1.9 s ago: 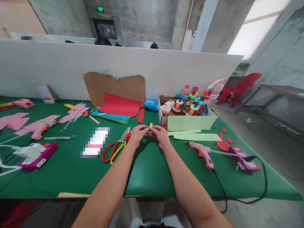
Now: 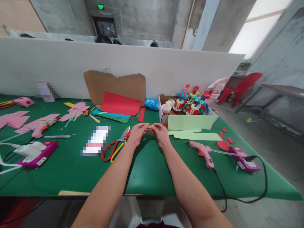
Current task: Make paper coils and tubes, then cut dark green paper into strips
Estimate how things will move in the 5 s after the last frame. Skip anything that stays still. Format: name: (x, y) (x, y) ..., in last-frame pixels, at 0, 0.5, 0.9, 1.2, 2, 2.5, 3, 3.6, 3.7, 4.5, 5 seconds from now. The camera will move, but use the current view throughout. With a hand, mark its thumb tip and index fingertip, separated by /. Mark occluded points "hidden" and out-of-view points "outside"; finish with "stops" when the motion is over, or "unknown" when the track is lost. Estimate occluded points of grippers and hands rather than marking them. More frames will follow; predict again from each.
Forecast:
pink hot glue gun: (203, 150) (203, 150) (203, 150) (203, 150) (203, 148) (174, 135) (166, 132) stops
right hand: (150, 125)/(153, 125) (150, 125)/(151, 126) (150, 126)/(150, 124) (159, 123)/(159, 123) (200, 151)/(202, 153) (172, 139)/(170, 139) (164, 138)/(163, 131) stops

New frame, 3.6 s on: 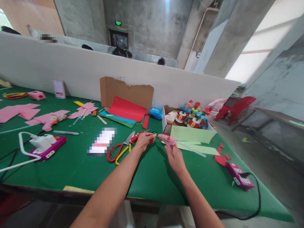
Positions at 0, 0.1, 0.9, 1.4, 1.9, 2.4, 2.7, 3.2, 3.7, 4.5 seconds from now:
pink hot glue gun: (169, 140) (169, 140) (169, 140) (168, 141) (171, 140) (173, 141) (184, 145) (197, 158) stops
right hand: (166, 146)/(165, 138) (165, 146)/(164, 138) (165, 146)/(164, 139) (166, 146)/(164, 139) (168, 144)/(167, 143) (169, 144)/(169, 147) (178, 147)/(178, 150) (198, 157)/(201, 167) (158, 135)/(157, 135) (158, 139)/(158, 139)

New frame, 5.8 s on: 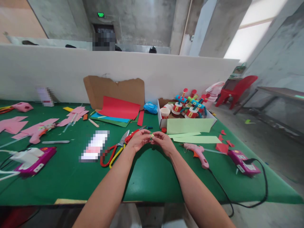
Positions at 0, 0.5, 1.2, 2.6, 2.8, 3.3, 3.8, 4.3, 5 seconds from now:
left hand: (154, 135)/(149, 133) (153, 135)/(151, 132) (154, 134)/(153, 132) (145, 134)/(145, 139) (153, 131)/(152, 131) (156, 133)/(153, 134) (157, 134)/(154, 137) (155, 133)/(152, 134) (156, 136)/(151, 134)
right hand: (152, 137)/(152, 135) (153, 136)/(153, 134) (153, 135)/(154, 134) (157, 131)/(158, 129) (155, 132)/(157, 132) (155, 133)/(155, 133) (153, 134)/(155, 135) (154, 134)/(156, 135) (153, 135)/(154, 133)

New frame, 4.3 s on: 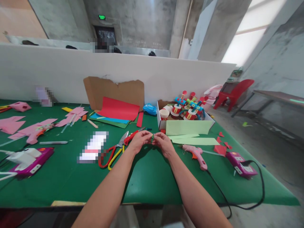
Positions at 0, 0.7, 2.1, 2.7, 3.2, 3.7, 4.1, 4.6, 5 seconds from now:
pink hot glue gun: (196, 152) (196, 152) (196, 152) (196, 152) (196, 152) (196, 152) (196, 152) (204, 146) (193, 140)
right hand: (153, 136)/(155, 136) (152, 136)/(153, 134) (151, 137)/(153, 136) (154, 136)/(155, 135) (154, 135)/(155, 136) (164, 136)/(164, 138) (202, 157)/(203, 160) (200, 153)/(202, 152) (193, 144)/(188, 147)

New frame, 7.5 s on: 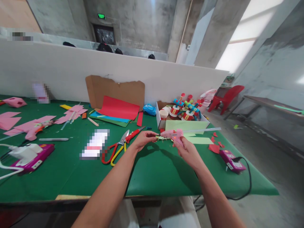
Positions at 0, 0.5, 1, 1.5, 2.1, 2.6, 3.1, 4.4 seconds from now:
pink hot glue gun: (175, 136) (174, 136) (174, 135) (188, 139) (199, 152) stops
left hand: (159, 139)/(158, 136) (159, 139)/(159, 136) (159, 141)/(159, 136) (157, 136)/(157, 133) (156, 132)/(154, 129) (152, 132)/(153, 130) (153, 134)/(155, 132) (153, 136)/(155, 134)
right hand: (174, 141)/(174, 144) (174, 141)/(173, 142) (175, 141)/(175, 143) (186, 143)/(183, 147) (197, 150)/(201, 153) (159, 124)/(156, 128) (155, 129)/(154, 132) (154, 135)/(155, 132)

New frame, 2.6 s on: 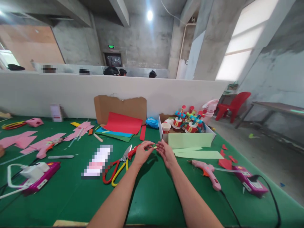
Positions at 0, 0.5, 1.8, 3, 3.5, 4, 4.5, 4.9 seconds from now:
left hand: (153, 146)/(154, 144) (154, 148)/(156, 146) (154, 150)/(157, 148) (155, 150)/(158, 149) (154, 147)/(154, 142) (156, 146)/(155, 145) (154, 148)/(154, 147) (153, 144)/(152, 145)
right hand: (160, 137)/(157, 141) (156, 142)/(155, 146) (155, 149)/(156, 146) (156, 149)/(156, 147) (156, 145)/(157, 144) stops

